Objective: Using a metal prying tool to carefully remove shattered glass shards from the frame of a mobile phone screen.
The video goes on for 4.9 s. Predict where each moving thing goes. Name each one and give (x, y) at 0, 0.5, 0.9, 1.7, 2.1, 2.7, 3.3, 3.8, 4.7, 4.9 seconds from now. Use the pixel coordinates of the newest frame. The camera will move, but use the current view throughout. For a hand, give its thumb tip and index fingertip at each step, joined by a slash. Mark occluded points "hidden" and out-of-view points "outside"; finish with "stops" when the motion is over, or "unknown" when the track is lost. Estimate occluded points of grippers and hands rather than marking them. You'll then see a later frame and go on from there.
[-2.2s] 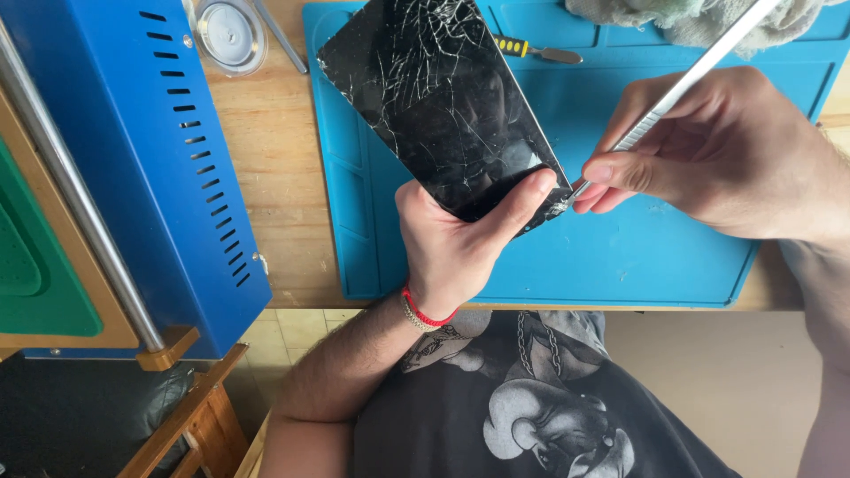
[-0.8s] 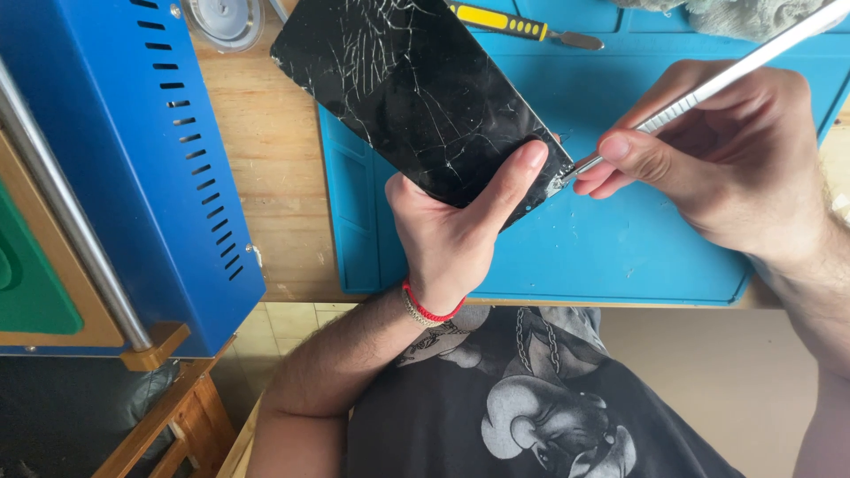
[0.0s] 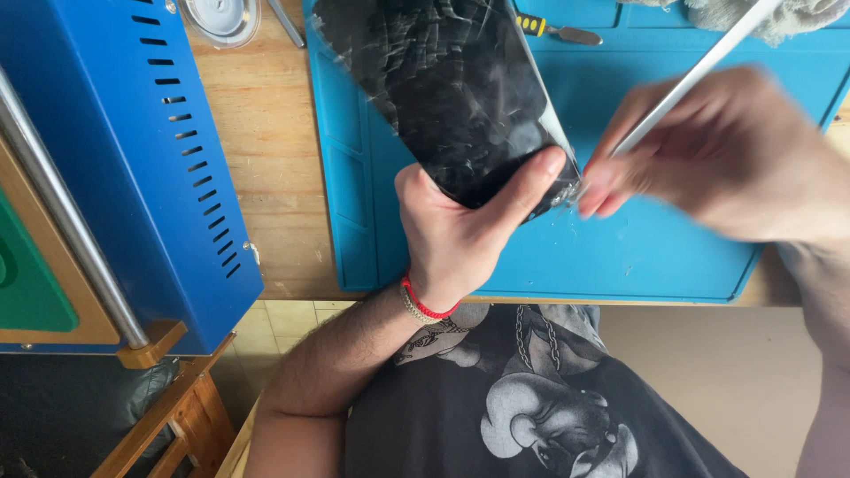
cracked black phone screen: (444, 93) (407, 87) (398, 137) (377, 133) (419, 263) (355, 166) (361, 143) (365, 140) (395, 137) (399, 129)
silver metal scalpel: (677, 93) (704, 100) (647, 98) (647, 98) (647, 98) (647, 98) (647, 98) (618, 115) (811, 47) (804, 61)
left hand: (551, 151)/(526, 174) (530, 144)/(521, 139) (547, 179)/(550, 162) (519, 165)/(520, 150) (529, 199)/(530, 181) (497, 165)/(496, 151) (487, 156)/(490, 138) (498, 156)/(503, 149) (531, 169)/(535, 156) (530, 166)/(530, 150)
right hand: (576, 192)/(581, 207) (631, 186)/(637, 191) (613, 177)/(595, 168) (557, 215)/(549, 162) (541, 189)/(546, 185) (564, 165)/(576, 120) (582, 116)/(568, 134) (607, 138)/(631, 138) (651, 136)/(690, 61) (629, 155)/(654, 122)

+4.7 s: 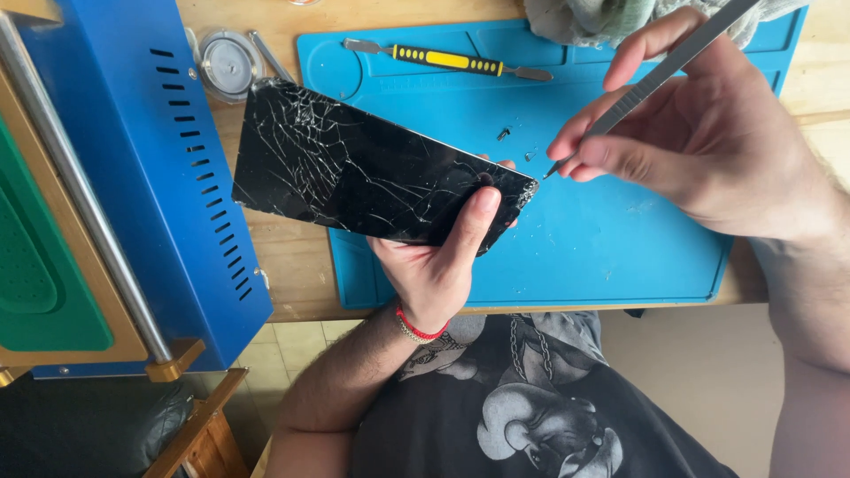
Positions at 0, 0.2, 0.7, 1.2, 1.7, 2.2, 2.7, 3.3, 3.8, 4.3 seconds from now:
cracked black phone screen: (376, 167) (379, 161) (377, 151) (373, 151) (369, 166) (369, 163) (371, 150) (381, 144) (374, 149) (370, 146)
silver metal scalpel: (651, 85) (652, 94) (628, 100) (606, 110) (607, 120) (602, 120) (604, 117) (616, 105) (607, 106) (602, 107)
left hand: (492, 187)/(496, 175) (492, 184)/(492, 171) (477, 173)/(470, 160) (478, 172)/(466, 159) (481, 176)/(472, 160) stops
right hand: (592, 153)/(613, 91) (577, 170)/(594, 141) (566, 157)/(582, 139) (559, 156)/(594, 140) (578, 147)/(614, 131) (568, 153)/(606, 132) (550, 164)/(576, 149) (579, 137)/(605, 120) (568, 142)/(596, 124) (564, 153)/(592, 134)

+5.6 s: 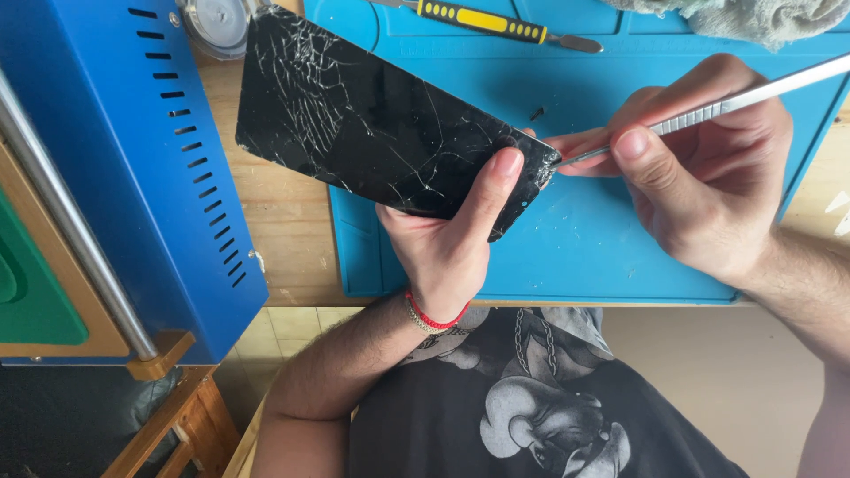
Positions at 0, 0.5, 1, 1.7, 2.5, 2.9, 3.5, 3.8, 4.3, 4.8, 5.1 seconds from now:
cracked black phone screen: (389, 126) (391, 117) (389, 118) (390, 115) (413, 116) stops
silver metal scalpel: (704, 113) (693, 104) (690, 106) (676, 99) (671, 109) (696, 93) (682, 102) (682, 111) (670, 106) (683, 101) (674, 98)
left hand: (512, 153)/(499, 145) (518, 156)/(507, 153) (515, 153)/(505, 151) (522, 157)/(508, 156) (543, 166)/(526, 176) (529, 157)/(516, 159) (530, 160)/(517, 170) (531, 159)/(517, 169) (537, 165)/(521, 176) (528, 159)/(515, 159) (527, 157)/(516, 161)
right hand: (626, 139)/(645, 126) (608, 142)/(624, 141) (606, 139)/(633, 132) (587, 153)/(599, 147) (599, 181)/(592, 175) (612, 152)/(606, 146) (600, 164)/(595, 154) (618, 170)/(614, 163) (604, 166)/(604, 157) (624, 151)/(633, 134) (611, 147)/(618, 136)

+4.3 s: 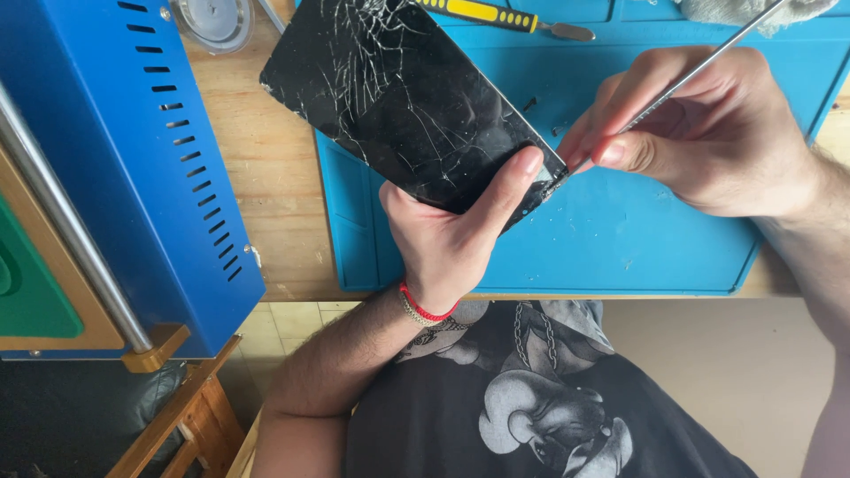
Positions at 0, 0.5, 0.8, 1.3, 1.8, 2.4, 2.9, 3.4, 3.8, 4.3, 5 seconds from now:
cracked black phone screen: (409, 104) (402, 105) (403, 104) (402, 101) (401, 101) (393, 104) (390, 103) (390, 103) (399, 97) stops
silver metal scalpel: (667, 93) (680, 87) (671, 85) (659, 100) (685, 88) (650, 117) (714, 78) (673, 123) (769, 94) (757, 38) (767, 91)
left hand: (533, 154)/(517, 166) (524, 148)/(511, 149) (523, 146)/(512, 151) (523, 148)/(511, 160) (523, 144)/(512, 150) (513, 140)/(504, 146) (511, 149)/(495, 143) (517, 146)/(496, 135) (521, 146)/(499, 134) (521, 147)/(504, 141) (523, 146)/(506, 137)
right hand: (601, 156)/(601, 146) (621, 139)/(630, 122) (608, 136)/(615, 125) (594, 184)/(585, 173) (598, 144)/(593, 141) (576, 189)/(567, 179) (643, 70)/(657, 47) (639, 77)/(640, 70) (681, 50)/(662, 52) (670, 17)/(673, 18) (696, 89)/(699, 75)

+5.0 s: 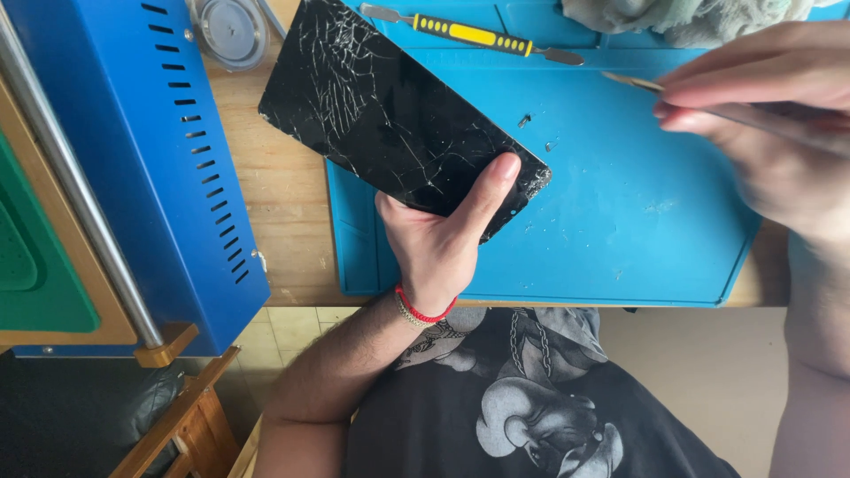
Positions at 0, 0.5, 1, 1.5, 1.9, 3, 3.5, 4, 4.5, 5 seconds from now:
cracked black phone screen: (400, 118) (390, 126) (388, 135) (376, 144) (372, 151) (370, 147) (386, 127) (402, 116) (425, 110) (403, 112)
silver metal scalpel: (730, 113) (682, 99) (685, 100) (665, 105) (661, 109) (648, 109) (647, 99) (651, 103) (653, 108) (666, 92)
left hand: (510, 161)/(494, 153) (504, 157)/(494, 152) (504, 159)/(488, 154) (490, 155)/(475, 149) (485, 159)/(463, 145) (490, 161)/(472, 148) (507, 161)/(498, 159) (526, 167)/(511, 171) (539, 172)/(528, 175) (518, 159)/(508, 163)
right hand: (668, 111)/(670, 98) (591, 143)/(605, 129) (604, 122)/(633, 104) (584, 133)/(619, 113) (586, 129)/(613, 117) (568, 139)/(590, 127) (575, 149)/(594, 128) (576, 161)/(599, 138) (580, 173)/(598, 155) (595, 160)/(607, 139)

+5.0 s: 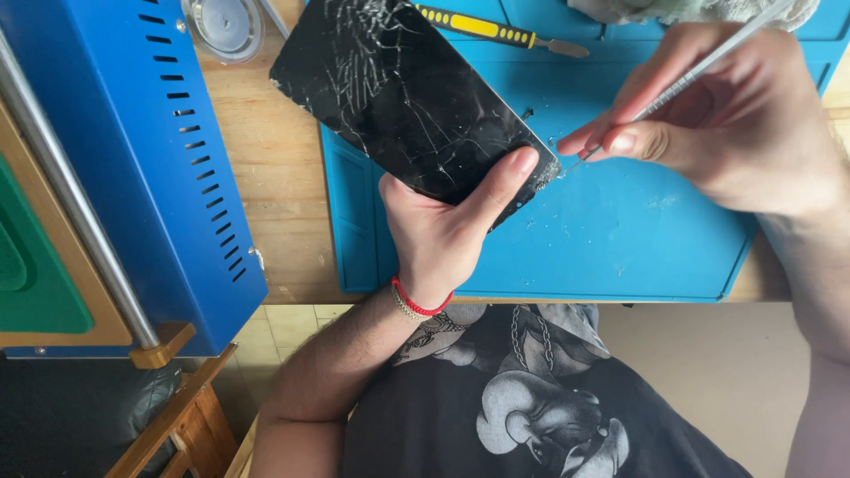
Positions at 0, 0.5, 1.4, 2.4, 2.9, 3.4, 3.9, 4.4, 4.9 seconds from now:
cracked black phone screen: (409, 104) (385, 115) stops
silver metal scalpel: (680, 84) (698, 133) (733, 60) (740, 86) (690, 145) (675, 136) (721, 80) (713, 93) (695, 96)
left hand: (527, 153)/(516, 156) (509, 151)/(496, 141) (510, 153)/(497, 146) (514, 153)/(500, 145) (518, 153)/(502, 145) (516, 148)/(501, 146) (515, 150)/(501, 145) (520, 152)/(504, 142) (513, 150)/(501, 143)
right hand: (605, 153)/(617, 132) (618, 93)/(612, 71) (651, 44)/(658, 29) (653, 78)/(652, 53) (640, 102)/(631, 68) (676, 118)/(634, 115) (649, 113)/(652, 92) (614, 135)/(617, 127) (589, 139)/(597, 130)

